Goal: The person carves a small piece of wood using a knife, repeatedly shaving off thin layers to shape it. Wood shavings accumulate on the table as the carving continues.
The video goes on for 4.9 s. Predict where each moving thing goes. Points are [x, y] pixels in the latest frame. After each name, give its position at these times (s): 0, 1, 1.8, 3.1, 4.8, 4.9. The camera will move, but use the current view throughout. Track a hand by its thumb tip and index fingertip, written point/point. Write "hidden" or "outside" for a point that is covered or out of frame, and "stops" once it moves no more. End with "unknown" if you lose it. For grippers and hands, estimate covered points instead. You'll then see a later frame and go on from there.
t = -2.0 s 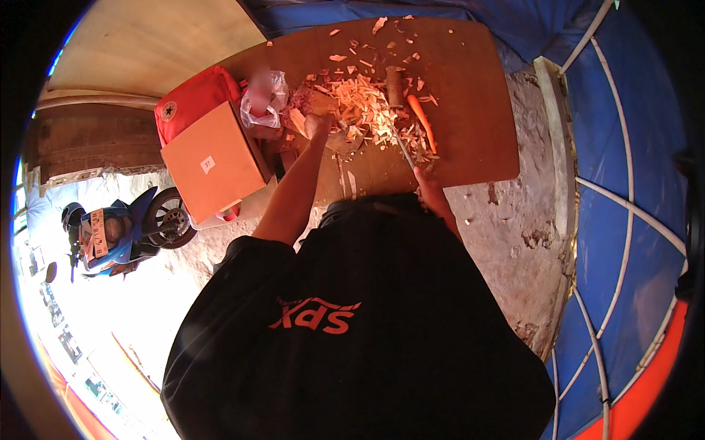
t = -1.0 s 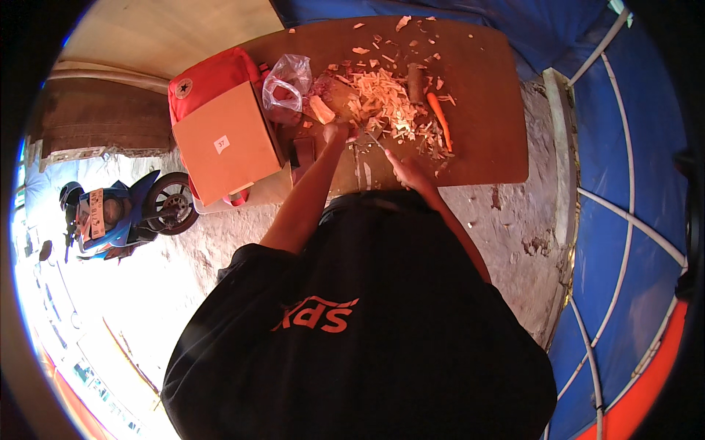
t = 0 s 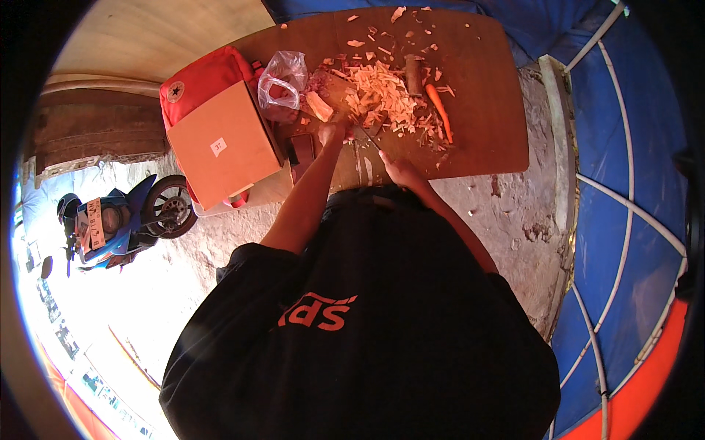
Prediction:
long-bladed knife: [374, 144] [381, 145] [423, 153] [379, 142] [386, 149] [392, 150]
small thin piece of wood: [348, 126] [346, 128] [343, 95] [348, 125] stops
left hand: [348, 118]/[347, 128] [346, 120]/[347, 129] [346, 98]/[347, 92] [347, 121]/[345, 128] stops
right hand: [381, 152]/[394, 175] [387, 151]/[403, 171] [433, 168]/[434, 196] [385, 148]/[403, 172] [389, 154]/[401, 167] [394, 155]/[405, 168]

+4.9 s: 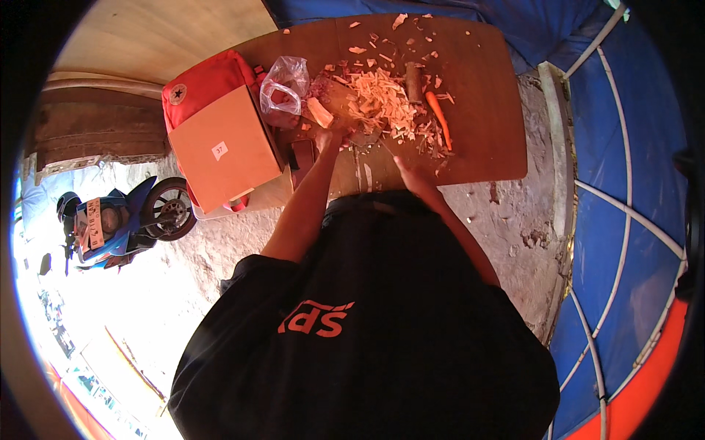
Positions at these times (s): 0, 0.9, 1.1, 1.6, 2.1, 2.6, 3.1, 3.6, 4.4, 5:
long-bladed knife: [391, 153] [413, 152] [410, 152] [385, 135] [382, 147] [373, 141] [391, 150] [381, 148] stops
small thin piece of wood: [346, 132] [352, 101] [348, 102] [343, 122] [354, 132] stops
left hand: [350, 127]/[346, 135] [359, 102]/[343, 108] [355, 102]/[343, 106] [343, 120]/[339, 121] [351, 122]/[352, 127] [351, 122]/[351, 134] stops
right hand: [393, 158]/[404, 171] [422, 165]/[427, 186] [421, 163]/[422, 184] [389, 141]/[409, 163] [388, 153]/[402, 177] [378, 148]/[395, 164] [396, 158]/[409, 174] [385, 154]/[401, 171] stops

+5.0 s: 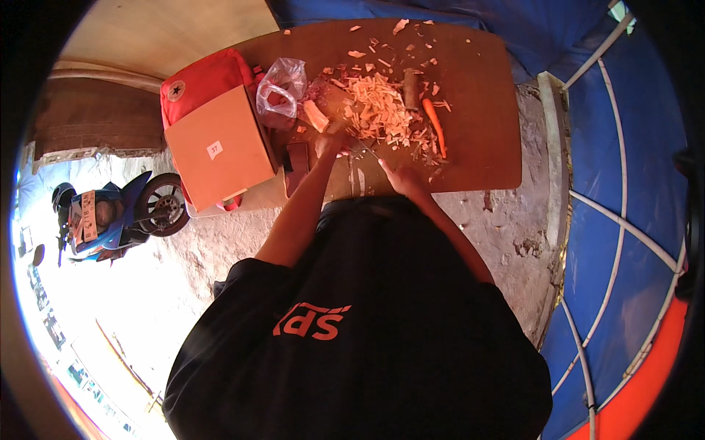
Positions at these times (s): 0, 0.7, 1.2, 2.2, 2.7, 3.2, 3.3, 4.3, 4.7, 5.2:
long-bladed knife: [374, 155] [399, 163] [411, 161] [383, 150] [378, 153] [376, 159] [374, 158] [374, 156] [380, 161] [375, 153]
small thin piece of wood: [348, 136] [347, 133] [341, 106] [343, 127] [349, 133] stops
left hand: [347, 127]/[346, 142] [351, 132]/[343, 135] [346, 109]/[339, 104] [348, 121]/[346, 123] [351, 146]/[351, 129] [345, 148]/[350, 130] [344, 147]/[350, 128] stops
right hand: [382, 162]/[397, 178] [406, 174]/[418, 184] [419, 173]/[429, 176] [389, 156]/[407, 178] [384, 158]/[399, 182] [380, 166]/[391, 191] [378, 162]/[387, 184] [373, 164]/[387, 177] [388, 166]/[397, 182] [382, 160]/[397, 180]

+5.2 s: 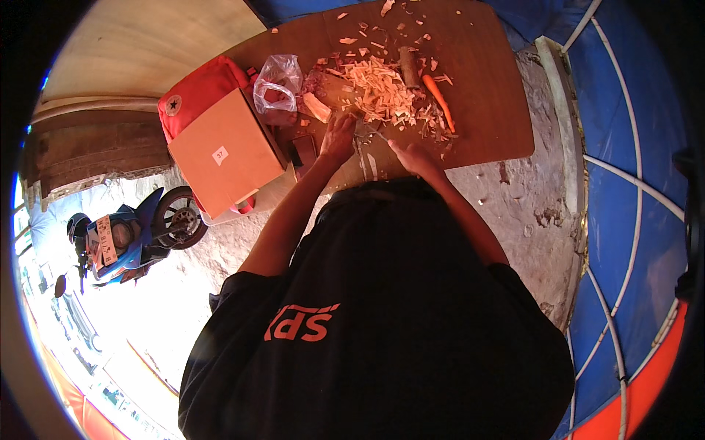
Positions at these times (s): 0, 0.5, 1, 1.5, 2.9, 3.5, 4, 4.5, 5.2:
long-bladed knife: [382, 136] [385, 137] [381, 136] [386, 140] [413, 143] [415, 143] [387, 131] [382, 137] [380, 137]
small thin piece of wood: [355, 119] [354, 118] [355, 119] [355, 121] [356, 101] [360, 104] [336, 117] [355, 123] [355, 122]
left hand: [347, 139]/[354, 116] [347, 139]/[354, 117] [347, 141]/[354, 119] [347, 142]/[354, 120] [362, 109]/[360, 100] [363, 107]/[360, 107] [337, 116]/[337, 116] [353, 118]/[355, 122] [350, 108]/[352, 123]
right hand: [390, 142]/[408, 160] [392, 141]/[409, 157] [391, 141]/[410, 157] [393, 146]/[412, 158] [426, 154]/[436, 181] [427, 151]/[435, 173] [390, 136]/[410, 153] [391, 143]/[413, 168] [387, 142]/[405, 159]

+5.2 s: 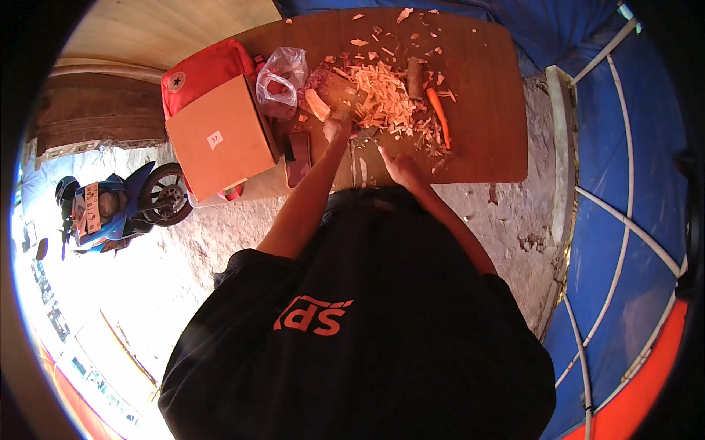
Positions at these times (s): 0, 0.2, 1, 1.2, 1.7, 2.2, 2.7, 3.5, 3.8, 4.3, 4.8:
right hand: [381, 149]/[397, 168] [394, 160]/[407, 179] [381, 155]/[394, 162] [380, 156]/[381, 144] [383, 147]/[398, 165] [384, 157]/[399, 172] [393, 160]/[408, 178] [380, 158]/[396, 175] [378, 151]/[393, 169] [384, 148]/[399, 170] [380, 155]/[396, 175]

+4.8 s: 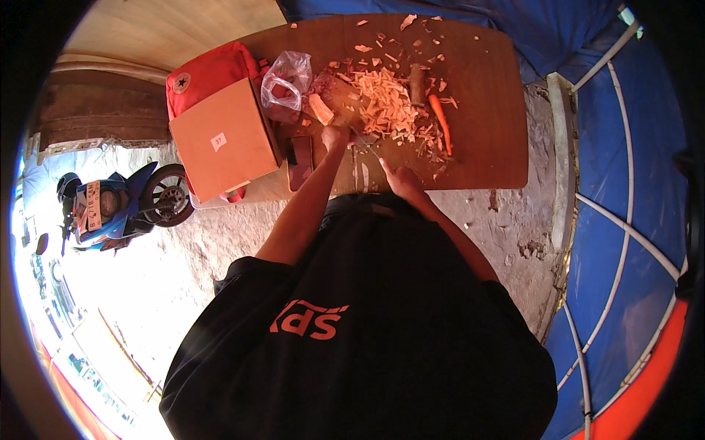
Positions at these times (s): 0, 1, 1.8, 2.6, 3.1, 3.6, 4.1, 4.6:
long-bladed knife: [376, 154] [401, 153] [398, 155] [392, 155] [387, 152] [381, 152] [373, 143] [378, 145]
small thin piece of wood: [352, 132] [368, 136] [367, 124] [354, 102] [354, 126] stops
left hand: [348, 122]/[348, 134] [364, 129]/[360, 136] [363, 123]/[365, 119] [352, 105]/[352, 103] [353, 122]/[350, 122] stops
right hand: [382, 160]/[397, 181] [407, 161]/[414, 177] [404, 168]/[412, 178] [400, 172]/[405, 171] [395, 159]/[409, 178] [388, 158]/[403, 178] [382, 159]/[386, 155] [382, 162]/[394, 168]

